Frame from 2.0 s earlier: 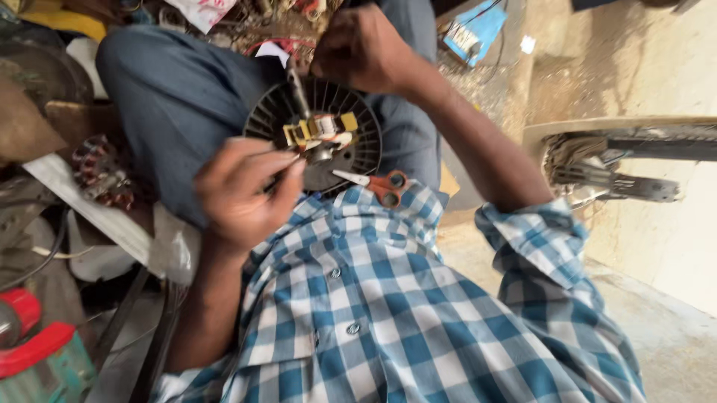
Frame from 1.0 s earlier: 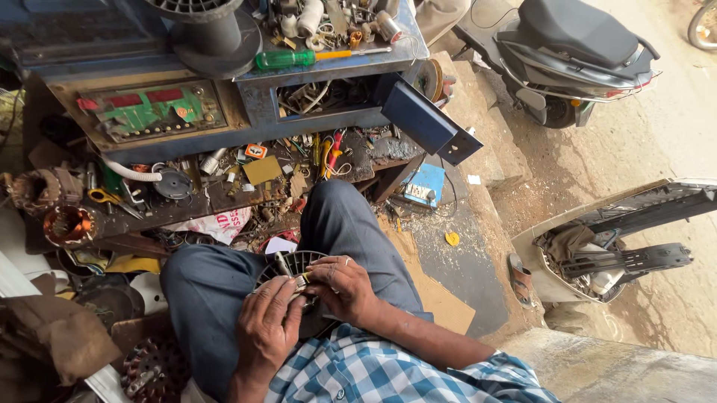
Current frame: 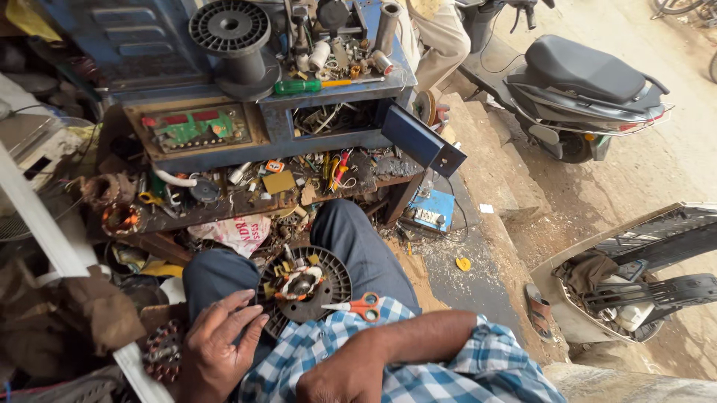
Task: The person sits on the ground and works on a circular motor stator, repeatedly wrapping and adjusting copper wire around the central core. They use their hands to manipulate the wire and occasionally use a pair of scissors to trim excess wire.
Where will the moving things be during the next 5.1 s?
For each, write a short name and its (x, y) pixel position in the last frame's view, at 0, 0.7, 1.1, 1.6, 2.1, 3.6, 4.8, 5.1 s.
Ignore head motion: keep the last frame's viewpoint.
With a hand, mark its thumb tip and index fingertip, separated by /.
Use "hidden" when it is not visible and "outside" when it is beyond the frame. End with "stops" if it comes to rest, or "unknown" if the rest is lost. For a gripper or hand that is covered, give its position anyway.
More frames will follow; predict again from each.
left hand: (262, 315)/(255, 305) outside outside outside outside (331, 381)/(344, 343) (395, 396)/(378, 300) (391, 389)/(377, 303)
right hand: outside/(344, 395) outside outside outside outside (365, 398)/(297, 343) (376, 308)/(364, 348) (351, 310)/(329, 317)

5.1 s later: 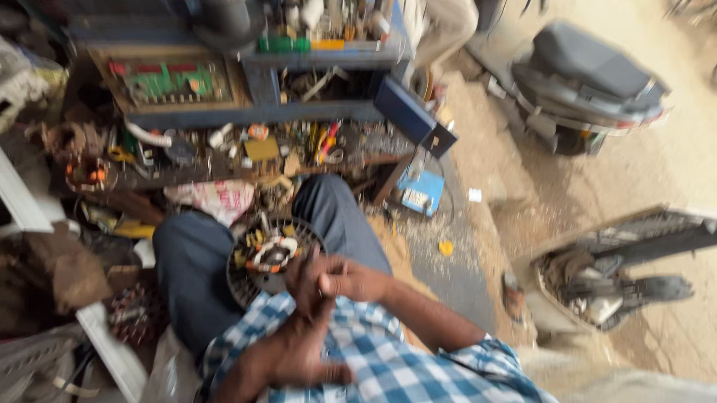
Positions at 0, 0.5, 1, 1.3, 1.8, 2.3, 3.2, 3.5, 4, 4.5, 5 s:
left hand: (352, 367)/(347, 281) (269, 245)/(265, 233) (271, 242)/(269, 237) (257, 259)/(240, 243) (257, 261)/(249, 258) (258, 259)/(237, 229) (222, 273)/(213, 262) (221, 275)/(213, 264) (225, 274)/(216, 263) (225, 277)/(216, 267) (220, 274)/(210, 269)
right hand: (318, 287)/(297, 292) (289, 244)/(290, 231) (282, 258)/(287, 227) (307, 261)/(321, 222) (336, 252)/(338, 243) (322, 235)/(330, 216) (348, 222)/(345, 210) (353, 222)/(347, 212) (362, 226)/(350, 218) (360, 228)/(347, 219) (371, 224)/(358, 214)

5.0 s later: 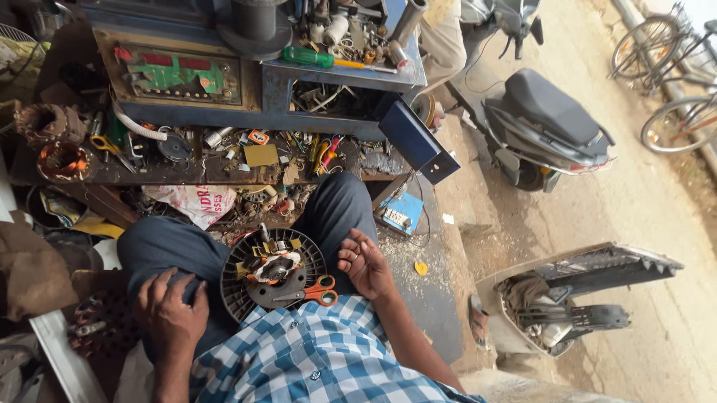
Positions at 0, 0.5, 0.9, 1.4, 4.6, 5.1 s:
left hand: (202, 285)/(191, 280) (203, 287)/(192, 281) (201, 291)/(190, 284) (201, 292)/(191, 285) (283, 277)/(276, 276) (288, 234)/(288, 233)

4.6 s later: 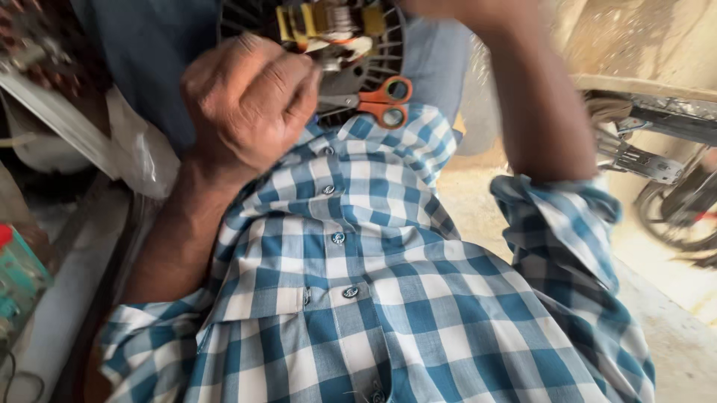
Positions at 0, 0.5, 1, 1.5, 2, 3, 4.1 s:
thin copper wire: hidden hidden hidden hidden hidden outside (425, 3)
left hand: (323, 74)/(308, 67) outside outside (308, 32)/(296, 38) (358, 67)/(357, 51) unknown

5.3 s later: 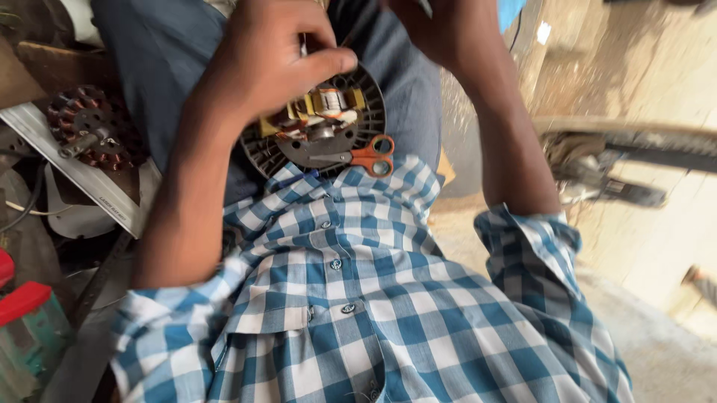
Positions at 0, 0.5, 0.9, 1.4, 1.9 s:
left hand: (341, 73)/(323, 67) (316, 139)/(311, 133) (336, 66)/(325, 48) (341, 58)/(325, 47) (308, 125)/(302, 113)
right hand: (385, 42)/(379, 29) (331, 69)/(331, 61) (358, 147)/(361, 143) (381, 64)/(368, 66) (337, 25)/(332, 13)

